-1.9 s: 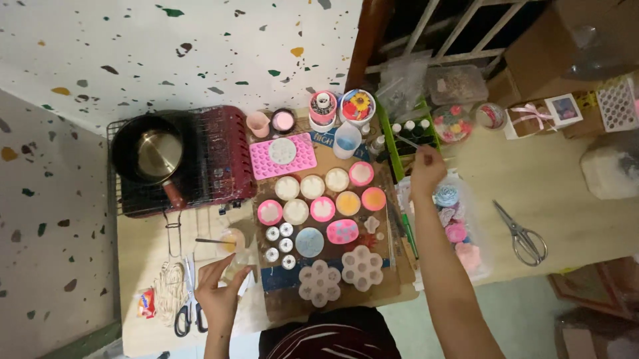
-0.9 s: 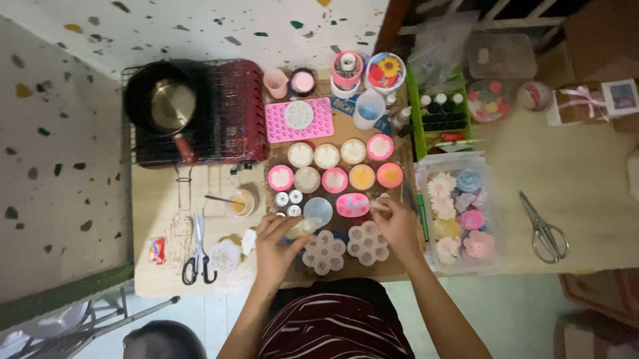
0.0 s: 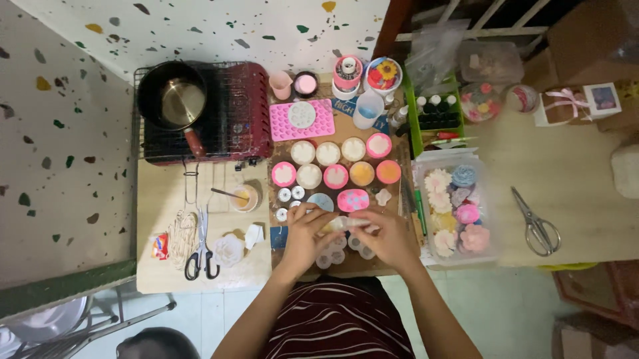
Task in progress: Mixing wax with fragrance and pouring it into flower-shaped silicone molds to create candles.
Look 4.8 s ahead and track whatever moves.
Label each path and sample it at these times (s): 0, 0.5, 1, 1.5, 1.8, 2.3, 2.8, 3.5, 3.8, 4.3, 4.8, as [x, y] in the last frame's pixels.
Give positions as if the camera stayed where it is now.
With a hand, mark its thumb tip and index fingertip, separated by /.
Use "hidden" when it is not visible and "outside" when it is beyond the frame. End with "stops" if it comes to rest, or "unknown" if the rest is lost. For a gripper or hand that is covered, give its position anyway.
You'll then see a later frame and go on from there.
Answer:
small white pouring cup of yellow wax: [245, 197] [245, 197] [245, 197] [246, 199] [245, 194] [282, 197] [319, 214] [331, 220] [334, 223] [343, 230] [379, 261]
small clear fragrance bottle: [335, 225] [364, 190] [410, 142] [401, 142] [401, 142] [401, 142] [401, 142] [401, 142] [401, 142] [401, 142] hidden
thin dark stirring stick: [228, 193] [228, 193] [228, 193] [230, 194] [231, 188] [258, 186] hidden hidden hidden hidden hidden
white bottle nozzle cap: [356, 222] [375, 190] hidden hidden hidden hidden hidden hidden hidden hidden hidden
left hand: [341, 236]/[336, 214] [374, 207]/[362, 175] [260, 223]/[255, 223] [264, 202]/[231, 198] [260, 199]/[231, 193] [296, 210]/[273, 177] [330, 238]/[317, 191] [340, 246]/[329, 199] [342, 249]/[333, 200] [351, 256]/[344, 206] [379, 290]/[391, 239]
right hand: [351, 226]/[354, 215] [384, 188]/[386, 193] [400, 144]/[418, 147] [406, 150]/[420, 140] [340, 166]/[345, 157] [257, 178]/[256, 157] [324, 226]/[320, 215] [331, 237]/[327, 226] [331, 240]/[329, 231] [341, 249]/[339, 238] [376, 289]/[379, 278]

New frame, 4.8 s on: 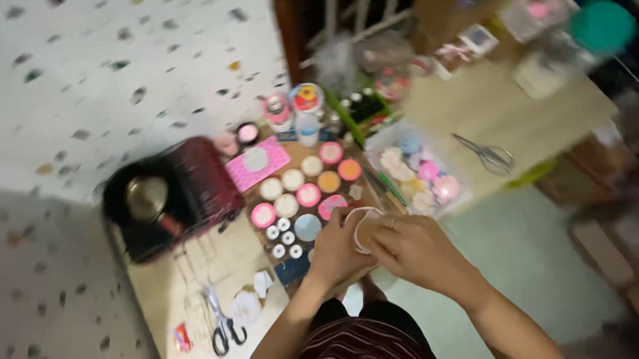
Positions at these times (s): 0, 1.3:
small white pouring cup of yellow wax: [367, 231] outside
left hand: [381, 257]/[369, 211] outside
right hand: [371, 249]/[369, 240] outside

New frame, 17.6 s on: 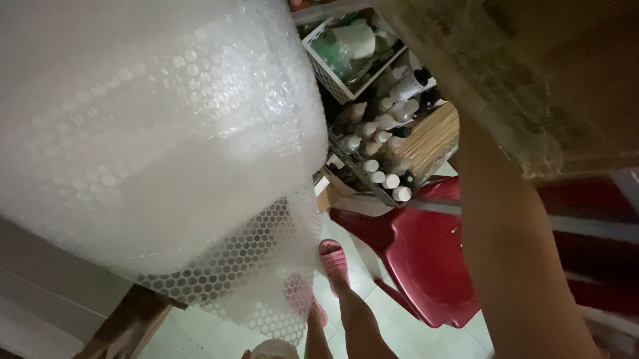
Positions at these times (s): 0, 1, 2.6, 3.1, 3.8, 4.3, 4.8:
right hand: [412, 140]/[420, 125] [417, 142]/[425, 127] [408, 143]/[408, 137] [388, 226]/[387, 223] outside unknown

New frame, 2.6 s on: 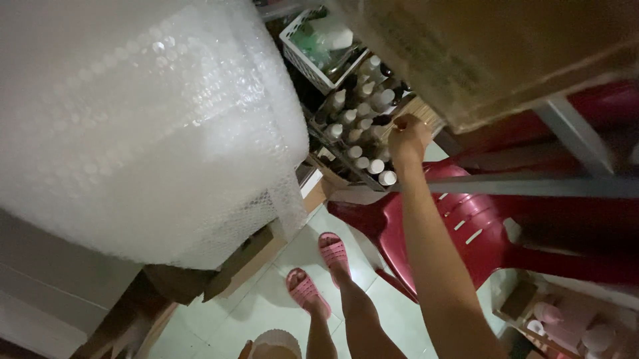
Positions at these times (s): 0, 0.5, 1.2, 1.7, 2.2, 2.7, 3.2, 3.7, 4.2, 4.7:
right hand: [395, 131]/[395, 124] [368, 208]/[368, 205] outside unknown

